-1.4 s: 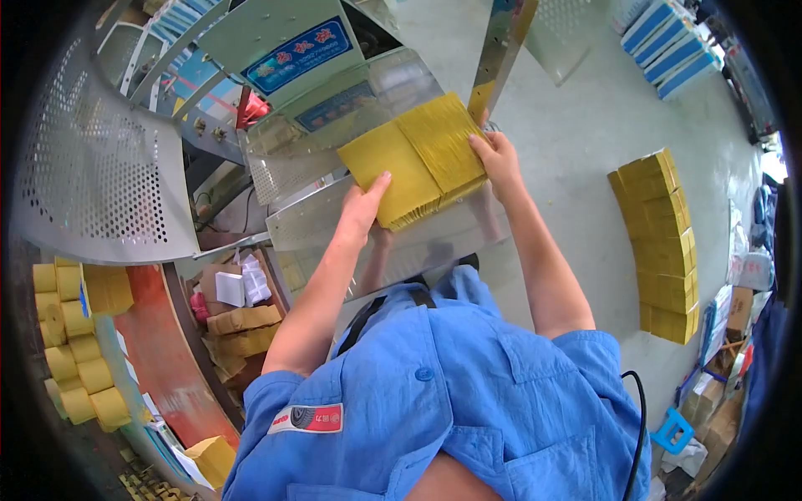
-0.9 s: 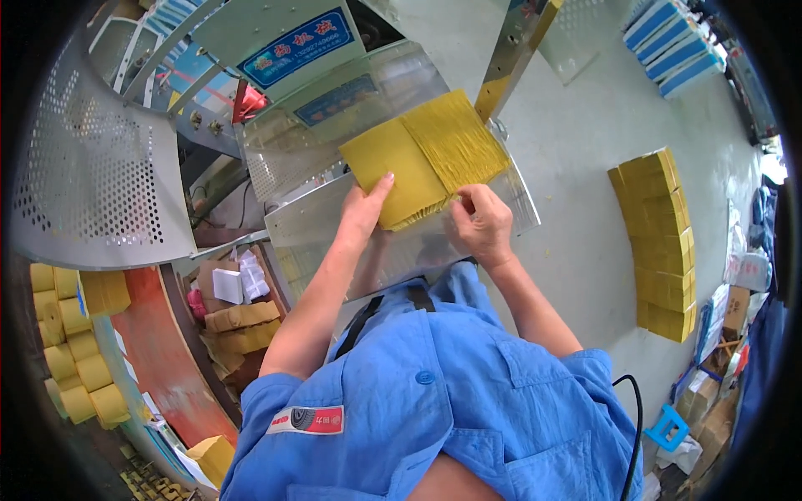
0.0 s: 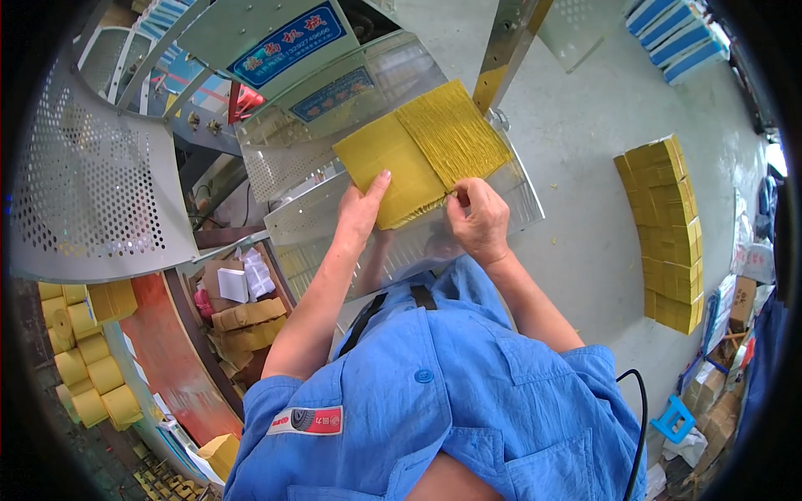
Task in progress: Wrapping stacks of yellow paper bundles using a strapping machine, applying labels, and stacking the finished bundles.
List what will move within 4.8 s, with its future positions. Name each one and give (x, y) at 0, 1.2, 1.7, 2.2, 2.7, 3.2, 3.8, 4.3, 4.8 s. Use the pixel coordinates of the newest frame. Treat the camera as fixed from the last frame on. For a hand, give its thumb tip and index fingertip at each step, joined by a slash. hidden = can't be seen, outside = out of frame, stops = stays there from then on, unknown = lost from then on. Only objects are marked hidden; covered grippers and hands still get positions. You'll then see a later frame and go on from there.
yellow paper stack, half smooth and half ridged: (422, 152) (423, 153) (419, 153) (421, 153) (424, 153) (421, 155) (411, 173) (411, 173) (396, 141)
left hand: (384, 173)/(379, 171) (383, 176)/(378, 172) (384, 179)/(376, 175) (386, 176)/(380, 171) (386, 175)/(380, 171) (373, 174)/(373, 174) (353, 183)/(358, 179) (328, 184)/(356, 173) (333, 160)/(344, 149)
right hand: (454, 199)/(459, 193) (450, 195)/(455, 192) (444, 201)/(458, 190) (446, 200)/(458, 188) (470, 206)/(471, 197) (524, 138)/(522, 135) (487, 147)/(474, 153) (482, 144)/(464, 140) (449, 112)/(442, 101)

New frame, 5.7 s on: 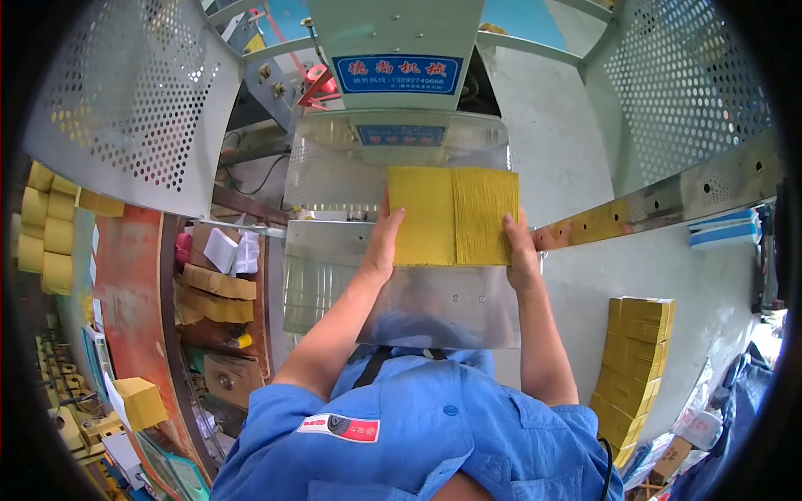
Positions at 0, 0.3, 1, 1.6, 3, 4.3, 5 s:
yellow paper stack, half smooth and half ridged: (452, 217) (455, 218) (460, 217) (446, 234) (457, 317) (662, 397) (686, 339)
left hand: (401, 209)/(398, 187) (403, 212)/(407, 195) (412, 208)/(416, 203) (378, 232)/(390, 225) (387, 277)/(410, 276) (671, 371)/(667, 358) (683, 324)/(674, 309)
right hand: (508, 218)/(504, 202) (504, 223)/(503, 203) (500, 218)/(497, 200) (500, 232)/(489, 216) (510, 309)/(507, 289) (652, 409)/(651, 401) (676, 355)/(671, 353)

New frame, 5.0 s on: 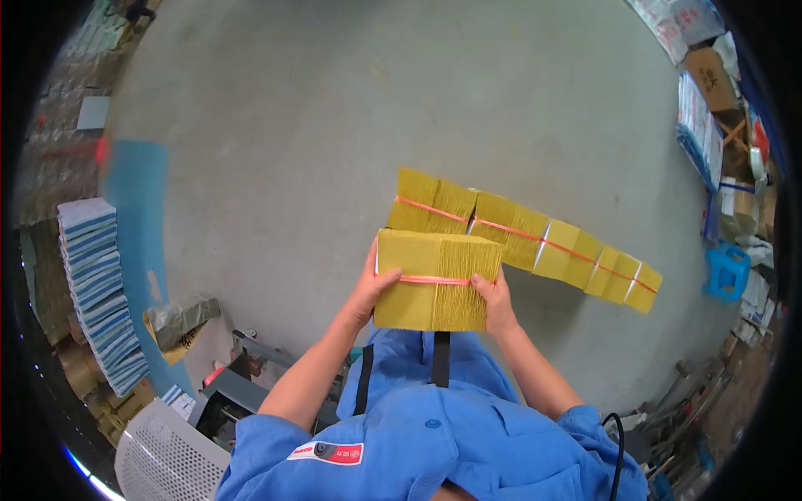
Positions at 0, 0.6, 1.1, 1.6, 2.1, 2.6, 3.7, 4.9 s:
yellow paper stack, half smooth and half ridged: (436, 281) (436, 221) (438, 232) (441, 220) (432, 235) (432, 235) hidden hidden
left hand: (400, 273)/(384, 240) (412, 215)/(402, 195) (418, 216)/(402, 196) (345, 233)/(336, 215) (343, 251)/(338, 235) (343, 309)/(345, 295) (410, 484)/(410, 476) outside
right hand: (475, 280)/(479, 257) (468, 236)/(477, 220) (467, 241)/(477, 224) (476, 222)/(494, 204) (423, 270)/(419, 237) (417, 353)/(400, 325) (377, 494)/(369, 485) outside

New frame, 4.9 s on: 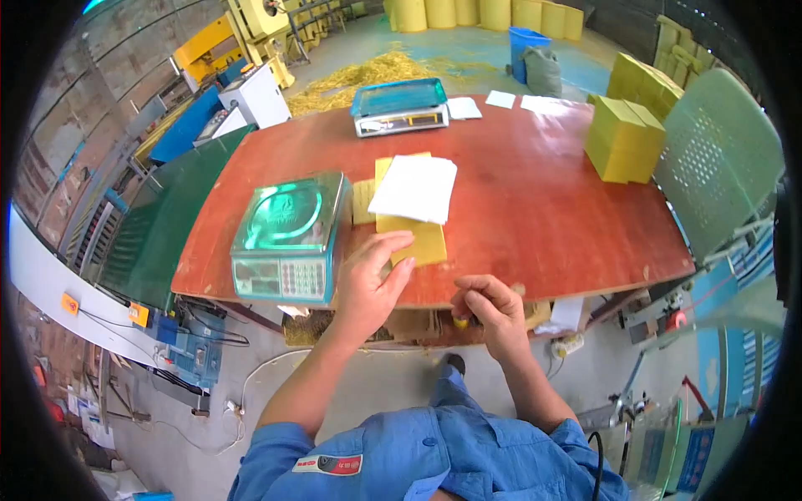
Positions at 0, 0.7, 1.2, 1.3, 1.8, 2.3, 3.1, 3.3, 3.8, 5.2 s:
white paper sheet: (415, 189) (423, 174) (412, 163) (409, 159) (402, 166) (402, 165) (399, 166) (398, 166) (386, 143) (618, 114)
white paper sheet: hidden hidden hidden hidden (422, 186) (417, 182) (425, 181) (418, 181) (434, 174) (633, 192)
left hand: (407, 268)/(408, 250) (436, 213)/(421, 179) (429, 208)/(415, 184) (425, 202)/(412, 184) (411, 193)/(408, 177) (421, 191)/(413, 188) (413, 191)/(411, 193) (409, 193)/(410, 190) (386, 175)/(388, 158) (596, 101)/(593, 104)
right hand: (467, 300)/(456, 290) (454, 197)/(452, 189) (445, 176)/(438, 162) (439, 173)/(433, 157) (436, 181)/(429, 164) (429, 185)/(423, 172) (433, 181)/(433, 172) (421, 188)/(426, 184) (452, 180)/(458, 186) (642, 204)/(639, 206)

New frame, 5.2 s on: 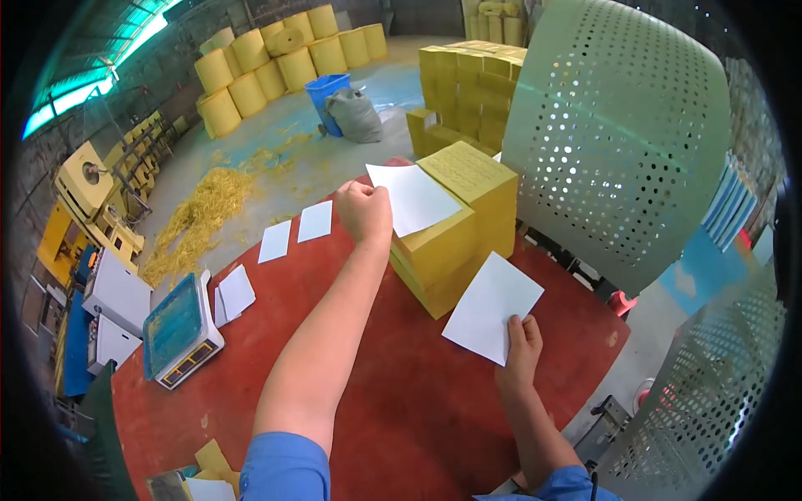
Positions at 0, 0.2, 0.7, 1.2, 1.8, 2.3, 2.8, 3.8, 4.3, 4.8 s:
yellow paper stack with ridged edges: (432, 253) (432, 253) (433, 250) (428, 277) (406, 487) outside outside outside outside outside
white paper sheet: (415, 198) (422, 201) (425, 206) (424, 240) (401, 482) outside outside outside outside outside
white paper sheet: (493, 308) (489, 309) (484, 278) (467, 315) (461, 495) outside outside hidden hidden hidden
left hand: (373, 191)/(370, 199) (380, 200)/(377, 208) (399, 179)/(389, 166) (406, 220)/(400, 214) (398, 462)/(411, 431) outside outside outside outside outside
right hand: (514, 317)/(510, 325) (510, 318)/(506, 327) (501, 282)/(496, 276) (490, 313)/(488, 320) (478, 488)/(472, 487) outside outside unknown

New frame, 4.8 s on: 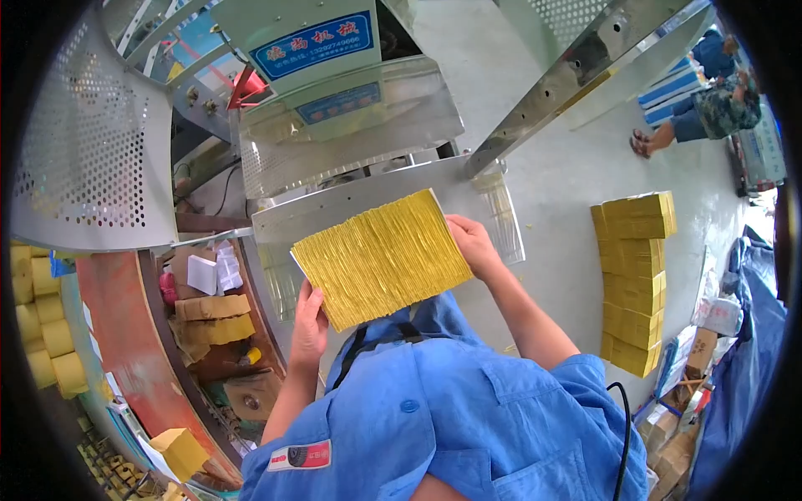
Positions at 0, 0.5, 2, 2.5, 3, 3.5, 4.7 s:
yellow paper stack with ridged edges: (381, 258) (379, 260) (381, 260) (390, 206) (391, 197) (393, 235) (399, 169)
white paper sheet: (297, 263) (294, 262) (299, 252) (314, 229) (315, 224) hidden hidden
left hand: (317, 290)/(322, 269) (312, 289)/(317, 271) (317, 268)/(334, 268) (334, 254)/(326, 230) (346, 252)/(344, 237) (318, 245)/(341, 249) (346, 182)/(341, 166)
right hand: (443, 222)/(433, 221) (443, 219)/(433, 219) (444, 227)/(433, 227) (460, 193)/(451, 180) (457, 185)/(445, 169) (456, 203)/(444, 207) (459, 147)/(442, 137)

